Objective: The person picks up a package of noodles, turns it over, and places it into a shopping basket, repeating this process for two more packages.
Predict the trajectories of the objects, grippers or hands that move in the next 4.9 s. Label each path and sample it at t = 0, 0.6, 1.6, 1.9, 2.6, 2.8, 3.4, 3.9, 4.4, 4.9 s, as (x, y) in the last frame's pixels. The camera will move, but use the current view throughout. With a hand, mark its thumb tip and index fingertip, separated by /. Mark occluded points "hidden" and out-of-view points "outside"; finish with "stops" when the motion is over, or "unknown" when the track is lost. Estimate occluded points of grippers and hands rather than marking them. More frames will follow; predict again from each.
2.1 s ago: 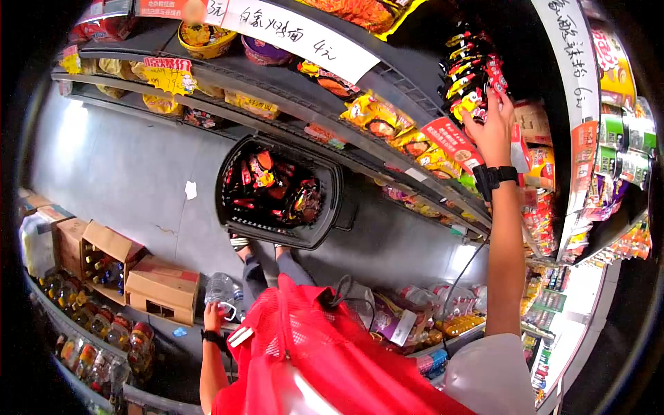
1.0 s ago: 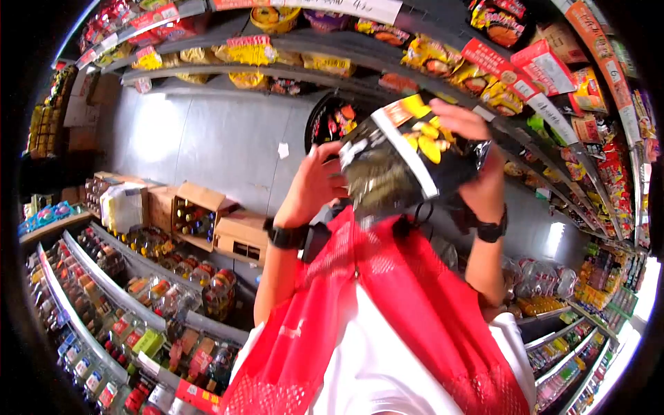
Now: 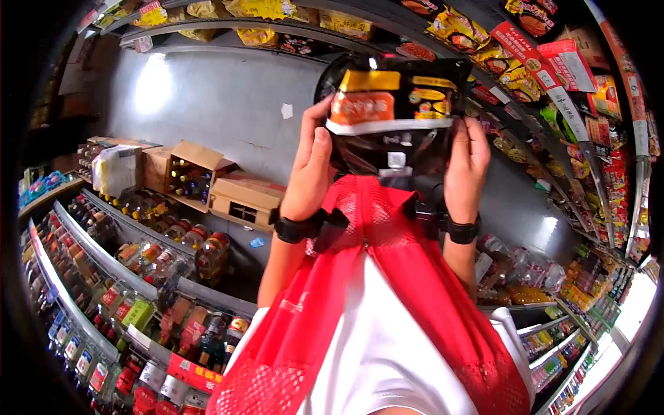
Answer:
black instant noodle packet: (394, 117) (400, 129) (431, 108) (439, 109) (442, 105) (440, 97) (431, 113) (435, 116) (404, 117) (385, 114)
left hand: (321, 126)/(334, 101) (313, 105)/(321, 106) (376, 126)/(377, 120) (385, 127)/(385, 113) (365, 114)/(364, 111) (352, 111)/(351, 108) (368, 120)/(368, 118) (362, 122)/(360, 123) (326, 133)/(327, 134) (303, 134)/(306, 134)
right hand: (461, 123)/(451, 127) (465, 117)/(461, 121) (489, 124)/(485, 111) (489, 128)/(482, 122) (494, 136)/(493, 122) (500, 137)/(497, 121) (495, 138)/(488, 122) (498, 135)/(491, 135) (483, 130)/(473, 120) (470, 123)/(456, 116)

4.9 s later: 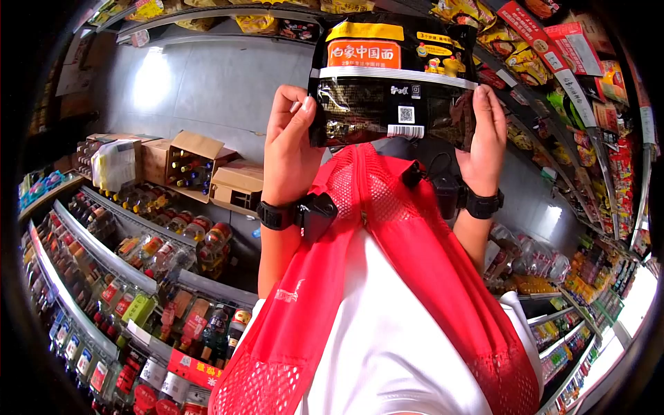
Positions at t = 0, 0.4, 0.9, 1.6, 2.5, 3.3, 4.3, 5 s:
black instant noodle packet: (394, 80) (394, 97) (401, 96) (451, 71) (434, 85) (421, 77) (430, 84) (373, 103)
left hand: (305, 101)/(308, 102) (312, 95)/(315, 96) (325, 81)/(330, 89) (388, 37)/(398, 43) (366, 43)/(378, 49) (341, 60)/(350, 58) (361, 77)/(361, 60) (367, 110)/(370, 107)
right hand: (484, 92)/(468, 86) (479, 96)/(468, 91) (487, 96)/(478, 87) (515, 84)/(508, 69) (484, 124)/(510, 89) (498, 93)/(496, 105) (469, 97)/(470, 103) (390, 138)/(391, 131)

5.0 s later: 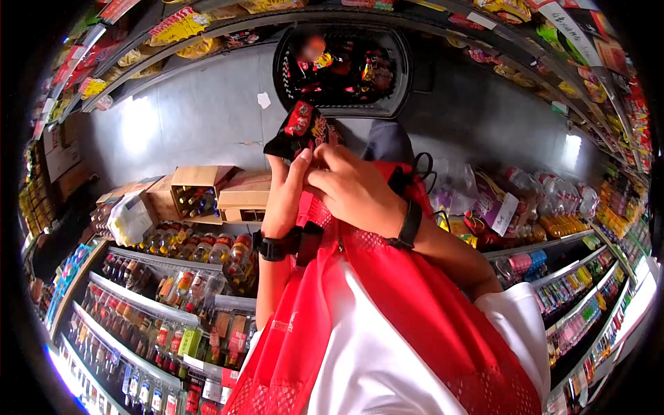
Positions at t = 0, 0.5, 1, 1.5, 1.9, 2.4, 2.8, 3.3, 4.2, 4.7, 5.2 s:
black instant noodle packet: (305, 133) (329, 140) (360, 119) (374, 57) (377, 69) (377, 69) (377, 69) hidden hidden hidden hidden
black instant noodle packet: hidden hidden hidden hidden hidden hidden outside (323, 115) (319, 113) (323, 117) (310, 115)
left hand: (293, 154)/(300, 141) (322, 158)/(319, 150) (358, 129)/(357, 108) (372, 57)/(373, 61) (343, 125)/(343, 126) (302, 168)/(305, 165) (247, 130)/(257, 123) (189, 174)/(228, 149) (208, 159)/(241, 141) (216, 158)/(247, 139) (205, 156)/(237, 135)
right hand: (321, 184)/(319, 177) (337, 185)/(338, 174) (392, 145)/(390, 135) (491, 111)/(486, 106) (474, 41)/(472, 35) unknown

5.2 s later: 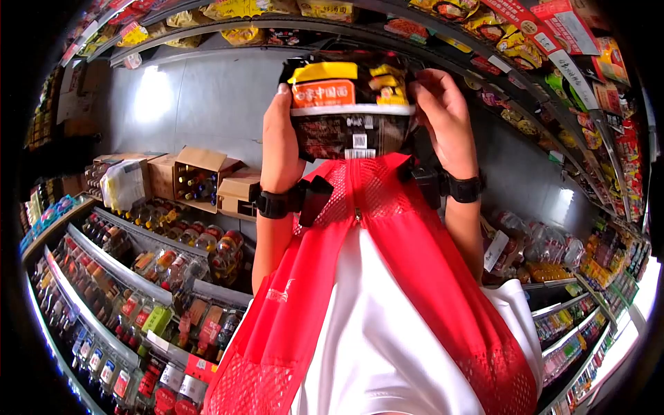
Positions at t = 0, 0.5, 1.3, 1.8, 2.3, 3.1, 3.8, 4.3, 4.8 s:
black instant noodle packet: (351, 107) (330, 92) (331, 94) (345, 94) (397, 74) (388, 74) (399, 84) (392, 93) (384, 96)
left hand: (280, 87)/(311, 83) (258, 87)/(288, 80) (254, 92)/(284, 78) (268, 91)/(292, 83) (350, 127)/(329, 73) (324, 134)/(321, 64) (331, 139)/(328, 76) (321, 145)/(319, 85) (317, 156)/(305, 91)
right hand: (419, 89)/(414, 84) (396, 112)/(389, 108) (411, 114)/(400, 102) (424, 108)/(418, 100) (478, 104)/(470, 85) (472, 103)/(465, 88) (479, 114)/(476, 100) (470, 120)/(464, 114) (468, 118)/(463, 115)

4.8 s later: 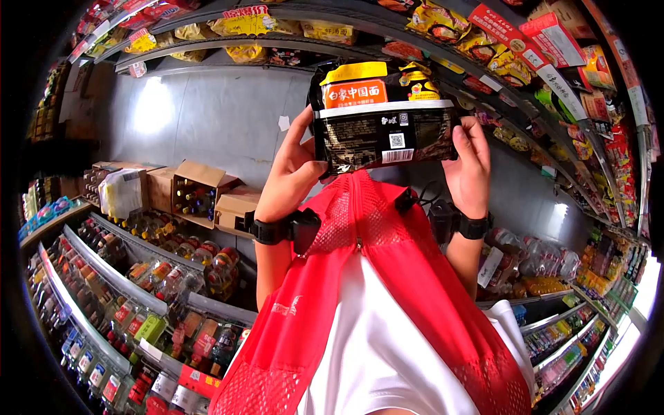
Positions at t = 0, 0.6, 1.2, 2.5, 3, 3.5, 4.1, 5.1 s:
black instant noodle packet: (383, 114) (393, 108) (406, 101) (405, 132) (419, 166) (413, 165) (371, 121) hidden
left hand: (323, 166)/(312, 106) (332, 162)/(319, 95) (332, 133)/(335, 91) (340, 163)/(358, 141) (375, 181)/(386, 164) (376, 160)/(380, 150) (359, 124)/(355, 122) (316, 199)/(318, 200)
right hand: (459, 131)/(455, 129) (477, 120)/(471, 118) (482, 122)/(473, 121) (466, 139)/(462, 134) (467, 173)/(464, 169) (456, 177)/(450, 176) (469, 194)/(465, 193) outside

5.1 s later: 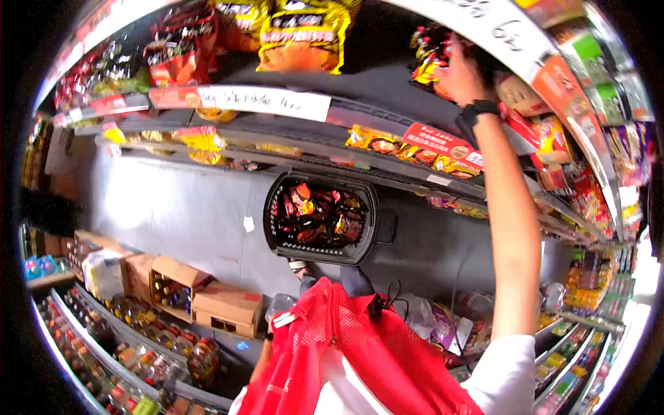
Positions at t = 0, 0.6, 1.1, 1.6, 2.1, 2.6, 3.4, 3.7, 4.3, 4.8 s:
black instant noodle packet: (439, 68) (466, 170) (364, 302) (318, 306) (300, 309) (299, 310) (296, 317) (292, 321) (294, 316) (284, 319)
left hand: (277, 312)/(280, 312) (254, 247)/(259, 242) (306, 267)/(335, 256) (271, 289)/(288, 272) (242, 293)/(267, 280) (251, 308)/(259, 294) (236, 301)/(245, 314) (229, 304)/(241, 318) (229, 314)/(243, 328) (225, 315)/(237, 326)
right hand: (442, 66)/(451, 36) (462, 195)/(488, 173) (438, 289)/(414, 258) (378, 283)/(377, 273) (366, 277)/(357, 269) (355, 283)/(353, 267) (364, 276)/(356, 266) (355, 292)/(349, 286) (360, 289)/(357, 273) (337, 312)/(332, 291)

